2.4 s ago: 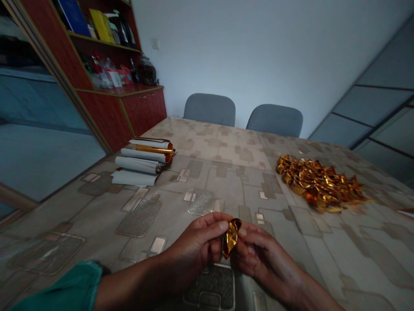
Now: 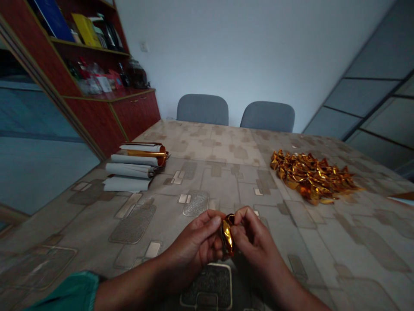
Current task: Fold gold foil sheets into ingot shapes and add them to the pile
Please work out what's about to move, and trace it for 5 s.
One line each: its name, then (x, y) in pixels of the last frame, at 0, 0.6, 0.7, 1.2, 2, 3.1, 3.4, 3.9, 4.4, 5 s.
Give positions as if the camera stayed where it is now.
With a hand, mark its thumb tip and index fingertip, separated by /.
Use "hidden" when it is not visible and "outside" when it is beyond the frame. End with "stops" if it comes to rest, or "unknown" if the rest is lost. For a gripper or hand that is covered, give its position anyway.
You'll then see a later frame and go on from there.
gold foil ingot: (227, 236) (227, 240) (227, 240) (230, 240) (228, 241) (229, 237) (230, 234) (229, 224) (223, 223) (225, 231)
left hand: (222, 218)/(223, 220) (225, 221)/(221, 225) (225, 221)/(222, 225) (226, 225)/(220, 229) (225, 226)/(222, 228) (226, 224)/(224, 224) (226, 224)/(225, 217) (223, 226)/(217, 212) (222, 227)/(220, 213) (226, 224)/(229, 218)
right hand: (227, 226)/(236, 231) (225, 228)/(234, 232) (226, 227)/(234, 232) (227, 227)/(235, 235) (227, 227)/(235, 235) (228, 229)/(238, 230) (233, 221)/(237, 227) (226, 240)/(226, 220) (236, 236)/(221, 220) (235, 231)/(229, 214)

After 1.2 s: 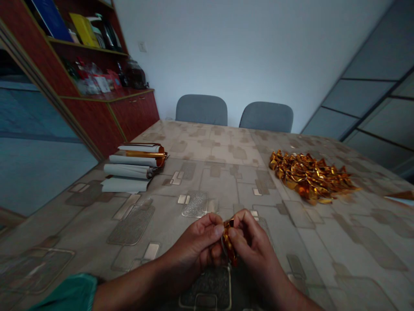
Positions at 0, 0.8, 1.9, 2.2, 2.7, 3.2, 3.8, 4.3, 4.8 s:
gold foil ingot: (228, 241) (227, 242) (228, 238) (229, 234) (228, 225) (222, 224) (224, 232) (225, 224) (232, 229)
left hand: (224, 226)/(219, 230) (224, 226)/(221, 228) (225, 224)/(223, 224) (225, 225)/(224, 218) (222, 227)/(216, 213) (221, 228)/(219, 213) (225, 224)/(228, 218) (232, 243)/(232, 219) (230, 238)/(237, 231)
right hand: (226, 228)/(233, 236) (226, 227)/(234, 235) (226, 229)/(236, 230) (232, 221)/(235, 227) (225, 241)/(225, 221) (234, 237)/(220, 221) (234, 231)/(227, 214) (234, 226)/(237, 217) (225, 240)/(229, 229)

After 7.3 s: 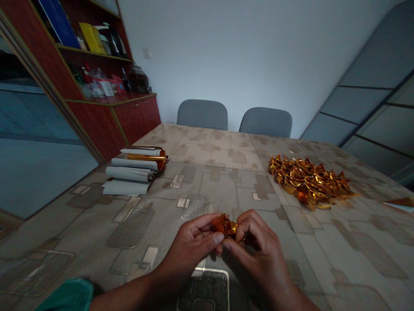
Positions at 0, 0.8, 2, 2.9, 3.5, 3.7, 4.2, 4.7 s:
gold foil ingot: (226, 226) (228, 231) (226, 231) (230, 246) (228, 242) (227, 240) (224, 232) (223, 226)
left hand: (227, 235)/(228, 219) (225, 232)/(227, 221) (221, 227)/(219, 219) (229, 237)/(222, 239) (227, 234)/(220, 234) (225, 231)/(223, 219) (220, 227)/(221, 214) (220, 223)/(218, 213)
right hand: (226, 237)/(240, 248) (226, 243)/(224, 245) (231, 228)/(230, 232) (226, 227)/(234, 232) (227, 228)/(232, 231) (231, 224)/(231, 228) (234, 225)/(228, 226) (232, 239)/(226, 221)

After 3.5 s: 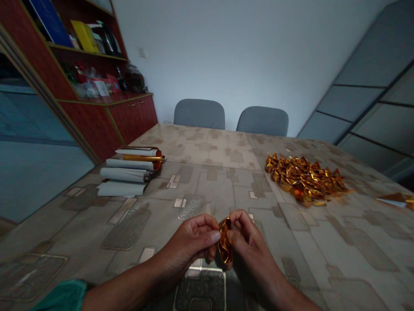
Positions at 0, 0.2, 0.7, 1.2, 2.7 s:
gold foil ingot: (224, 241) (224, 238) (220, 231) (219, 225) (223, 229)
left hand: (223, 233)/(216, 233) (221, 230)/(220, 218) (216, 226)/(218, 214) (216, 222)/(215, 212) (222, 234)/(228, 221)
right hand: (223, 227)/(229, 229) (228, 223)/(227, 227) (230, 224)/(225, 224) (228, 238)/(223, 220) (220, 242)/(217, 209)

